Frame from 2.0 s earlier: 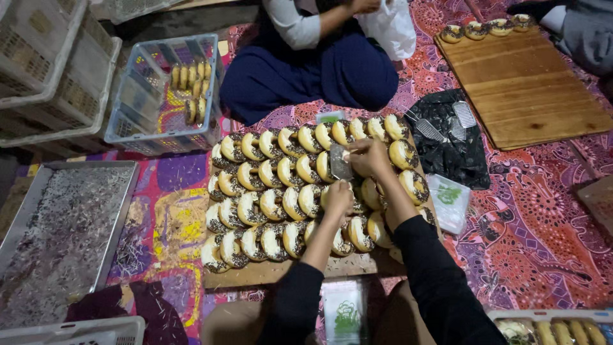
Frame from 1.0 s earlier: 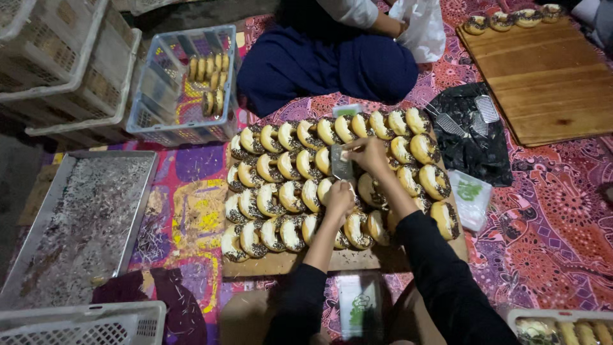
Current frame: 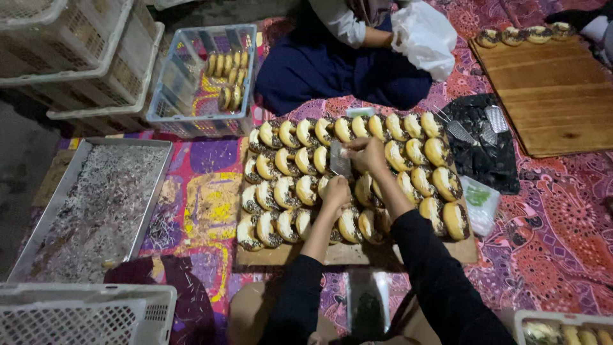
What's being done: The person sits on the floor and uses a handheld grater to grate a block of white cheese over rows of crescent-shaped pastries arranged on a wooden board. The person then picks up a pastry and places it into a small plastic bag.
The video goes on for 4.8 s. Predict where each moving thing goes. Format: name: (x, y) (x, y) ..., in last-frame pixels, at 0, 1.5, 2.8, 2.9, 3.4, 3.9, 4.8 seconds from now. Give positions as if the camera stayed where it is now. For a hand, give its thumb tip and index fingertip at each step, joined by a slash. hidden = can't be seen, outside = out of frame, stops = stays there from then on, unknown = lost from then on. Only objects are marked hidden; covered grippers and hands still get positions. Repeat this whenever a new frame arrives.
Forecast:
metal handheld grater: (340, 159) (323, 170) (305, 169) (304, 167) (310, 160) (321, 168) (302, 166)
tiny cheese sliver: (344, 152) (324, 156) (311, 156) (308, 159) (313, 146) (325, 156) hidden
left hand: (344, 178)/(346, 184) (331, 190)/(334, 194) (313, 190)/(314, 195) (311, 187)/(313, 192) (313, 178)/(316, 184) (325, 187)/(328, 193) (309, 185)/(313, 190)
right hand: (347, 155)/(348, 147) (324, 158)/(327, 153) (308, 160)/(309, 153) (308, 160)/(307, 153) (316, 151)/(311, 143) (327, 160)/(325, 153) (309, 160)/(304, 156)

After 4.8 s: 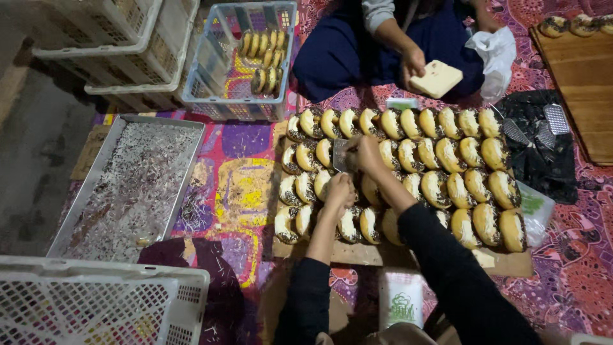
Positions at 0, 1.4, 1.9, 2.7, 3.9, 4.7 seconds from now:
metal handheld grater: (342, 155) (251, 178) (289, 239) (131, 235) (319, 153) (287, 155)
small white cheese chunk: (484, 258) (484, 258) (482, 257) (464, 254) (320, 149) (317, 137)
left hand: (348, 175)/(351, 181) (253, 199)/(257, 201) (283, 263)/(288, 268) (148, 285)/(159, 297) (324, 173)/(327, 178) (292, 176)/(298, 182)
right hand: (349, 149)/(344, 145) (393, 238)/(385, 218) (483, 265)/(496, 253) (480, 262)/(461, 258) (321, 155)/(325, 149) (320, 138)/(323, 129)

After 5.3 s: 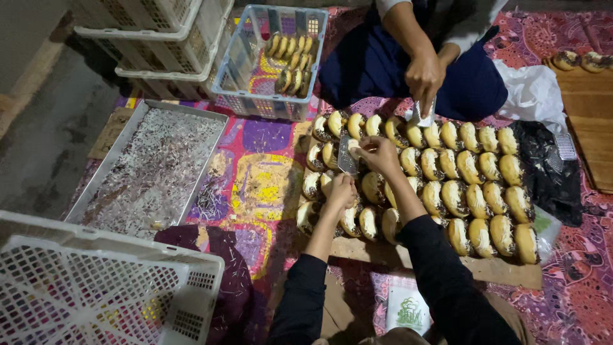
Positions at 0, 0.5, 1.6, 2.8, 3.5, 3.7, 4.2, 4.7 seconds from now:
metal handheld grater: (347, 154) (349, 156) (351, 156) (327, 157) (297, 174) (296, 160) (310, 163) (287, 174)
small white cheese chunk: (354, 148) (355, 153) (357, 151) (331, 151) (334, 141) (330, 138) (307, 153) hidden
left hand: (349, 175)/(353, 182) (349, 177)/(352, 185) (353, 175)/(357, 184) (331, 176)/(337, 180) (302, 196)/(308, 200) (299, 179)/(304, 184) (312, 180)/(317, 181) (292, 196)/(297, 202)
right hand: (357, 150)/(363, 146) (359, 166)/(354, 145) (357, 162)/(354, 150) (334, 158)/(332, 152) (336, 140)/(339, 141) (335, 143)/(334, 137) (315, 164)/(316, 162) (315, 148)/(317, 148)

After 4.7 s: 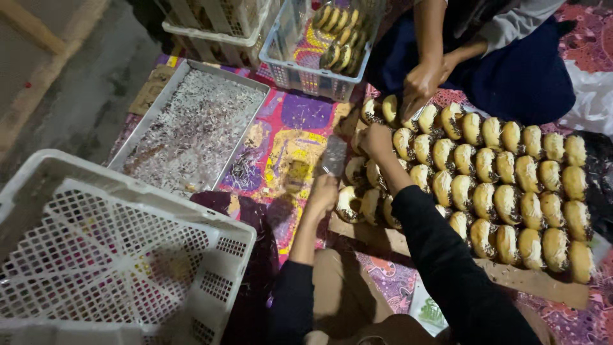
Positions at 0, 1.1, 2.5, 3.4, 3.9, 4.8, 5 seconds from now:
metal handheld grater: (333, 155) (356, 141) (353, 144) (391, 287) (441, 292) (544, 303) (544, 303)
small white cheese chunk: hidden (364, 130) (361, 132) (410, 312) hidden hidden hidden
left hand: (335, 178)/(339, 185) (354, 161)/(359, 164) (356, 164)/(358, 173) (388, 322)/(391, 335) (395, 344)/(392, 336) outside outside
right hand: (362, 133)/(364, 133) (360, 150)/(363, 144) (361, 139)/(361, 136) (412, 325)/(415, 309) (526, 299)/(526, 296) (430, 304)/(440, 288) (433, 294)/(440, 279)

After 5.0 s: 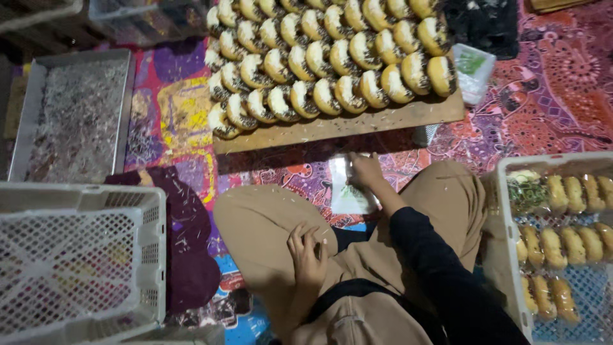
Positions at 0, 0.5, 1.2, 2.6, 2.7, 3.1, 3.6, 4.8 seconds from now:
chocolate and cheese topped donut: (442, 76) (442, 76) (442, 76) (457, 69) (471, 74) (381, 171) (378, 164) (359, 197)
small clear plastic bag: (351, 184) (338, 177) (334, 178) (314, 166) (319, 150) (332, 151) (329, 164) (357, 200)
left hand: (325, 241)/(316, 226) (329, 180)/(326, 171) (322, 179)/(331, 170) (287, 159)/(289, 152) (288, 145)/(295, 139) (302, 144)/(320, 130) (302, 163)/(307, 131) (324, 172)/(327, 153)
right hand: (349, 173)/(350, 157) (347, 184)/(344, 176) (328, 198)/(320, 188) (443, 62)/(529, 51) (449, 74)/(547, 52) (376, 194)/(465, 146) (370, 189)/(442, 143) (363, 204)/(367, 199)

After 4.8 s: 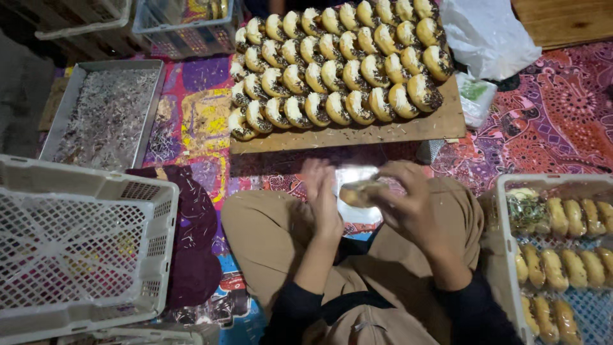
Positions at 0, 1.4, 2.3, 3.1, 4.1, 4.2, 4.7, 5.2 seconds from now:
chocolate and cheese topped donut: (364, 194) (309, 189) (273, 223) (324, 174) (324, 174) (324, 174) (324, 174) hidden
small clear plastic bag: (362, 192) (311, 193) (273, 226) (324, 174) (324, 174) (324, 174) (324, 174) hidden
small clear plastic bag: (363, 199) (363, 199) (363, 199) (357, 197) (312, 165) (332, 171) (328, 181) (341, 176)
chocolate and cheese topped donut: (424, 93) (424, 93) (424, 93) (424, 93) (424, 93) (428, 92) (459, 116) (401, 191)
left hand: (332, 170)/(337, 154) (314, 212)/(295, 188) (257, 226)/(256, 222) (355, 172)/(347, 159) (312, 142)/(311, 141) (320, 148)/(318, 145) (323, 159)/(328, 157) (322, 158)/(339, 151)
right hand: (367, 199)/(371, 194) (319, 216)/(327, 178) (296, 225)/(297, 227) (365, 186)/(365, 185) (422, 97)/(455, 103) (417, 88)/(462, 91) (437, 131)/(511, 114) (400, 205)/(458, 167)

